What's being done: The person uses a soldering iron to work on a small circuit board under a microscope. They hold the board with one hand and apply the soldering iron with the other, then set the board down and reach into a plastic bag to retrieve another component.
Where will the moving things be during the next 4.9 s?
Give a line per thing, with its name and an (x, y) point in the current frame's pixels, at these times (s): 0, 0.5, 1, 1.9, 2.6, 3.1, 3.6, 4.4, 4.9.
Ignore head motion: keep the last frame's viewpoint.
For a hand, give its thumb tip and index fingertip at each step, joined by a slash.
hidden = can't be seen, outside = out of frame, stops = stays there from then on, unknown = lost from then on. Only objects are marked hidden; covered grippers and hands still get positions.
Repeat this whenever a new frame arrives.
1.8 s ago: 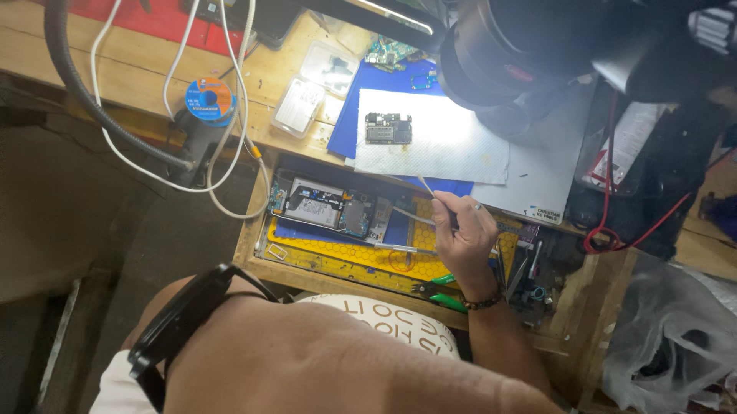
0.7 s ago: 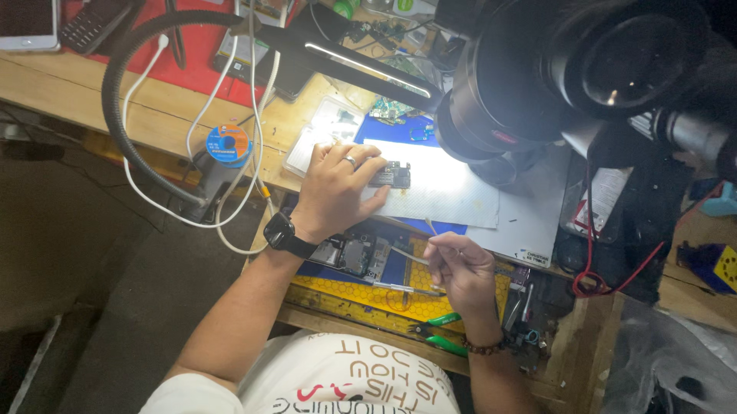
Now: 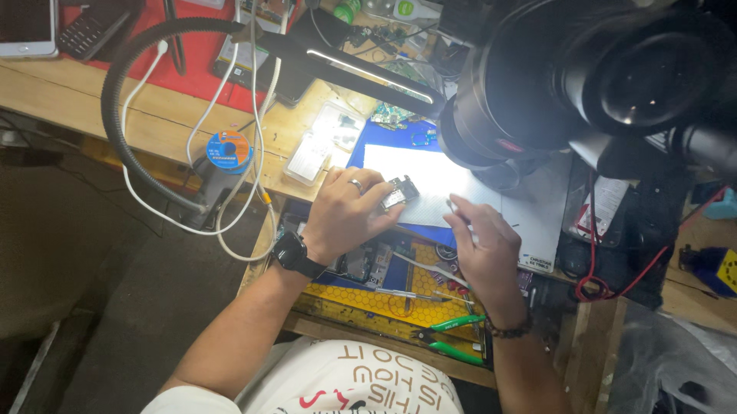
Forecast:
thin metal hand tool: (456, 212) (430, 204) (429, 222) (416, 211) (419, 204) (409, 199) (413, 195) (411, 198) (422, 197)
right hand: (447, 216)/(454, 200) (427, 204)/(430, 201) (420, 219)/(424, 215) (415, 211)/(418, 208) (417, 204)/(419, 203) (411, 200)/(414, 197) (412, 197)/(415, 195) (414, 201)/(416, 199) (420, 200)/(422, 199)

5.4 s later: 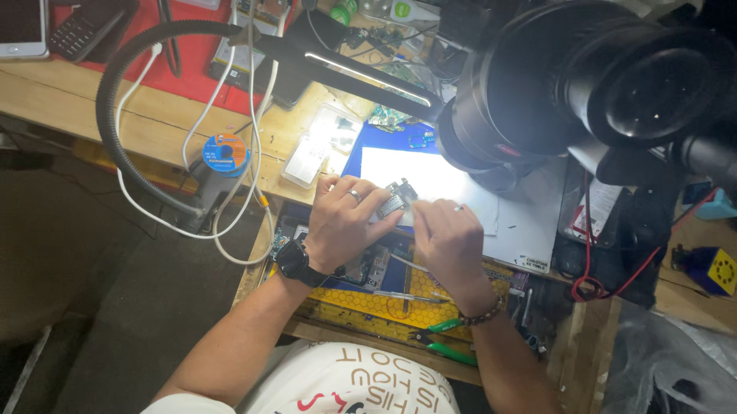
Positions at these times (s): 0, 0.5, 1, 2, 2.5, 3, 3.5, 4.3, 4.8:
small dark circuit board with metal shields: (397, 197) (398, 192) (397, 186) (397, 187) (399, 200) (395, 218) hidden hidden hidden
thin metal hand tool: (413, 205) (432, 265) (440, 299) (450, 306) stops
translucent plastic bag of parts: (673, 368) (673, 368) (673, 368) (673, 368) (673, 368) (673, 368) (673, 368) (621, 367) (631, 373)
left hand: (398, 212)/(387, 195) (399, 208)/(383, 197) (401, 208)/(382, 190) (402, 206)/(384, 190) (397, 218)/(396, 188) (385, 234)/(387, 203) (371, 222)/(373, 196) (363, 214)/(359, 190) (359, 214)/(355, 191)
right hand: (414, 209)/(416, 208) (432, 271)/(432, 267) (441, 310)/(443, 301) (432, 204)/(434, 200) (414, 228)/(422, 189) (402, 240)/(415, 205) outside (635, 386)/(642, 395) (616, 381)/(621, 380)

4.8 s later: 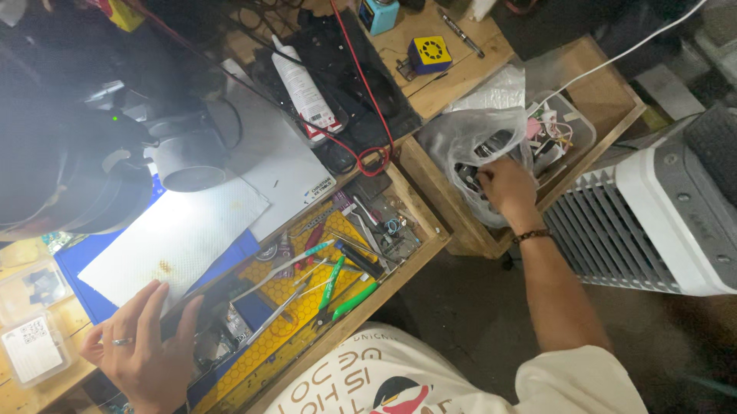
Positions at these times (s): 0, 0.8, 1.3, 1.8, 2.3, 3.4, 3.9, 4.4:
right hand: (480, 177)/(483, 172) (454, 173)/(460, 157) (470, 163)/(462, 155) (478, 154)/(471, 144) (487, 146)/(487, 137) (488, 128)/(487, 122) (522, 150)/(523, 143) (534, 139)/(535, 131)

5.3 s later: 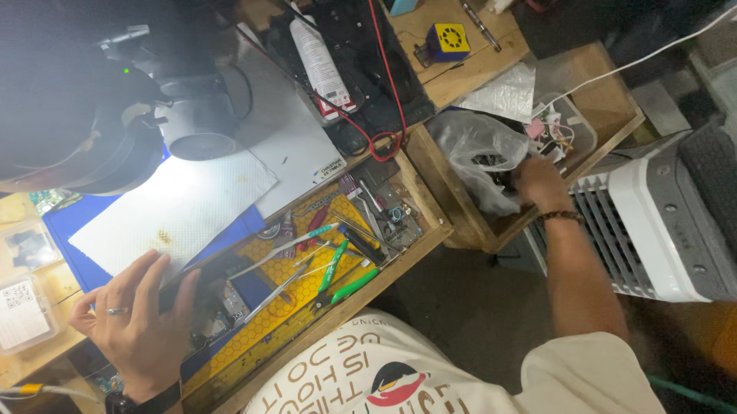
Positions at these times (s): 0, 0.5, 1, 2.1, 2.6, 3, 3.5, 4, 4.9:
left hand: (192, 274)/(165, 269) (192, 275)/(165, 268) (193, 272)/(166, 267) (199, 267)/(173, 255) (198, 269)/(171, 263) stops
right hand: (513, 178)/(514, 170) (498, 192)/(510, 168) (502, 191)/(503, 171) (489, 194)/(495, 189) (487, 178)/(484, 184) (522, 175)/(529, 175) (512, 183)/(522, 170) (532, 171)/(538, 172) (509, 166)/(513, 158)

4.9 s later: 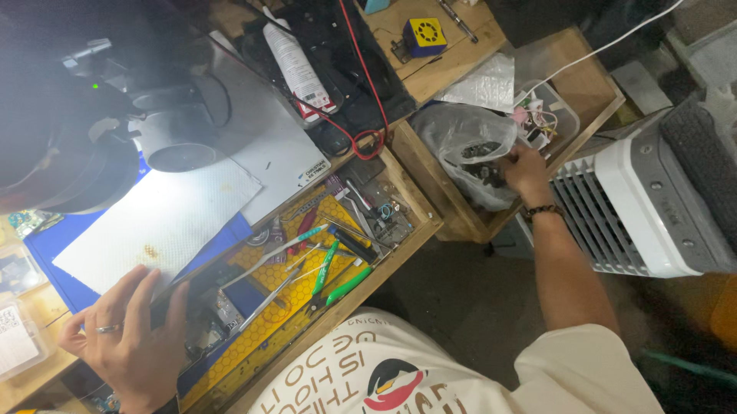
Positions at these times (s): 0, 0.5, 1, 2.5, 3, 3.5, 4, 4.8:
blue circuit board: (493, 168) (492, 172) (493, 174) (279, 216) (152, 205) (148, 210) stops
left hand: (178, 293)/(157, 285) (177, 294)/(155, 285) (177, 294)/(155, 285) (184, 268)/(151, 258) (147, 248)/(92, 211) (152, 250)/(102, 226) (148, 251)/(93, 228) (151, 251)/(96, 230)
right hand: (498, 158)/(501, 150) (494, 157)/(500, 158) (498, 163)/(498, 163) (293, 200)/(277, 186) (185, 180)/(165, 168) (200, 200)/(182, 174) (198, 209)/(180, 186) (195, 212)/(174, 189)

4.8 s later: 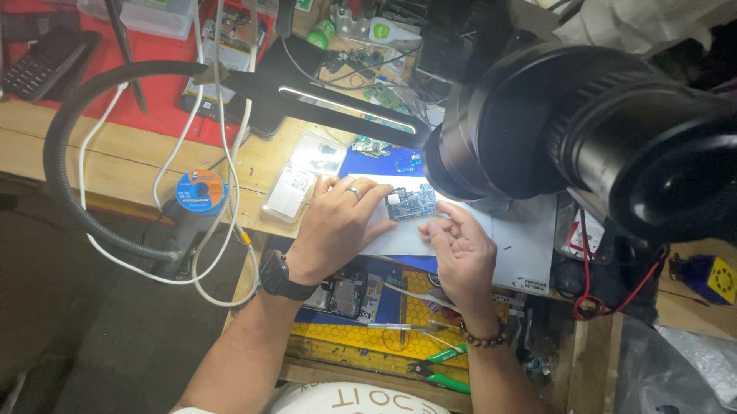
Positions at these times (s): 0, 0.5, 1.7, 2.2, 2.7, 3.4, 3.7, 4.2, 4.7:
left hand: (392, 225)/(389, 187) (401, 222)/(392, 193) (399, 227)/(396, 178) (399, 228)/(397, 180) (402, 230)/(397, 185) (406, 234)/(397, 190) (406, 234)/(397, 193) (407, 232)/(396, 194) (402, 229)/(397, 187)
right hand: (431, 227)/(436, 202) (431, 225)/(436, 198) (418, 230)/(434, 195) stops

